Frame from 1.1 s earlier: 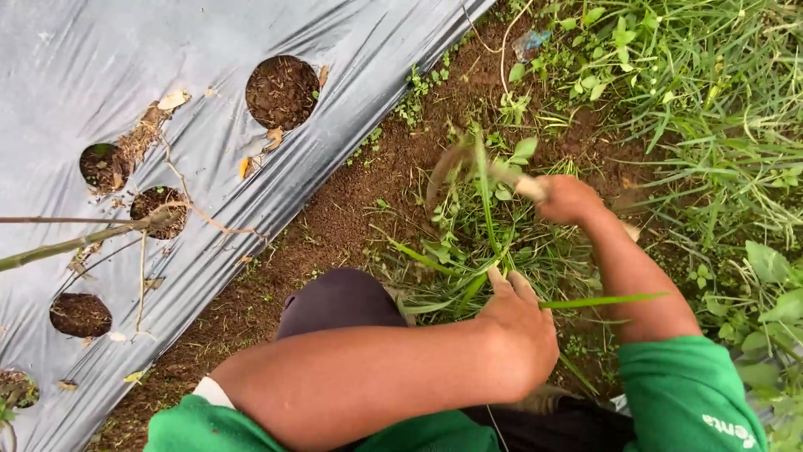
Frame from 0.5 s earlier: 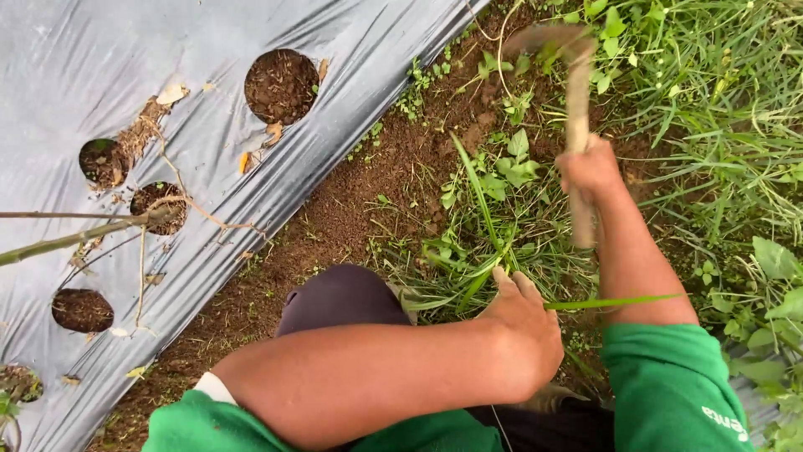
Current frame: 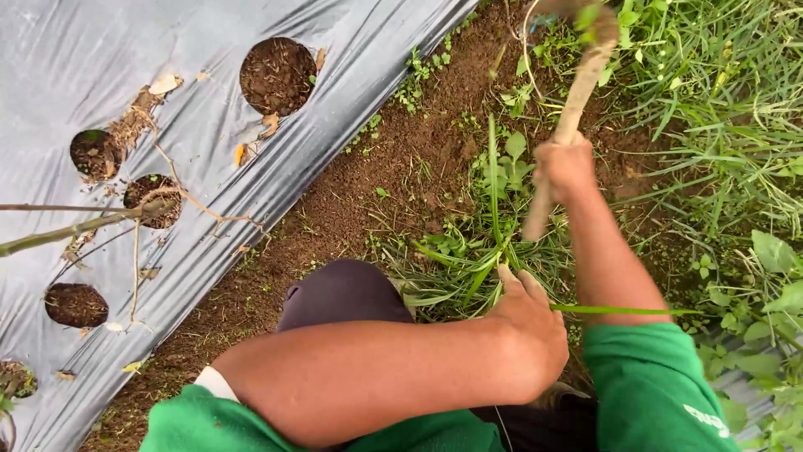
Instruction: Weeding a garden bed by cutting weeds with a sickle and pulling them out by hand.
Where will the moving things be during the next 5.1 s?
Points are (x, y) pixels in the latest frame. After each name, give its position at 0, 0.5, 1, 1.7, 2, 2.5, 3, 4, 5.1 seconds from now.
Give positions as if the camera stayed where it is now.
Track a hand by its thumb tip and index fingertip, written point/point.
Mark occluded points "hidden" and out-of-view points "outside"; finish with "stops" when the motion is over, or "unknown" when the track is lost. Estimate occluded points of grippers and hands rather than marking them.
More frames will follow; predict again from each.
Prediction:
sickle with wooden handle: (578, 98) (603, 96) (629, 96) (554, 181) (632, 99) (605, 122) (674, 91) (597, 170) (646, 138)
bunch of long grass and weeds: (499, 254) (499, 255) (500, 257) (500, 258) (503, 257) (503, 254) (507, 255) (514, 262) (513, 259)
left hand: (528, 375)/(554, 319) (527, 376)/(556, 321) (513, 362)/(552, 316) (512, 359)/(549, 313) (512, 352)/(553, 311) (514, 346)/(553, 307) (514, 334)/(552, 305) (505, 348)/(561, 320) (504, 345)/(561, 319)
right hand: (533, 163)/(539, 149) (557, 157)/(569, 142) (581, 142)/(593, 133) (567, 192)/(560, 193) (590, 150)/(605, 139) (595, 176)/(595, 168) (619, 121)/(628, 116) (609, 193)/(609, 188) (608, 187)/(617, 172)

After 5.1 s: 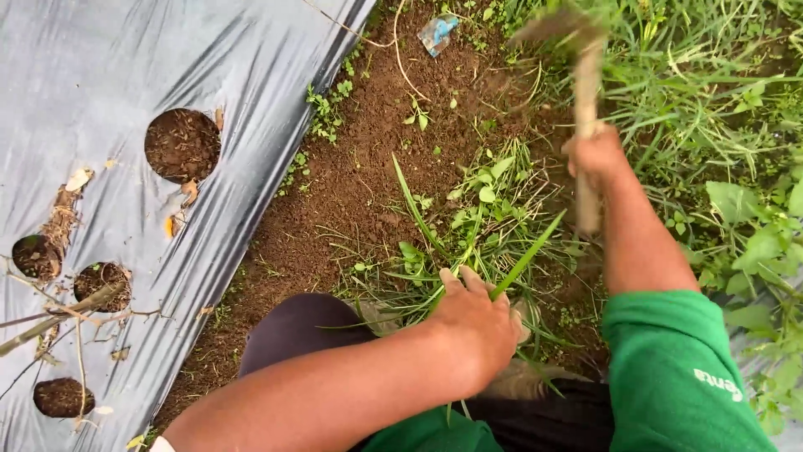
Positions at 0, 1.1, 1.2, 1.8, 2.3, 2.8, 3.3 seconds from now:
sickle with wooden handle: (586, 103) (519, 157) (535, 156) (519, 162) (531, 162) (549, 180) (550, 192)
bunch of long grass and weeds: (459, 265) (452, 271) (454, 264) (454, 272) (451, 273) (463, 278) (465, 288)
right hand: (561, 160)/(568, 143) (536, 173)/(535, 170) (555, 170)/(551, 175) (541, 174)/(535, 180) (551, 178)/(546, 178) (571, 194)/(568, 196) (570, 209)/(568, 207)

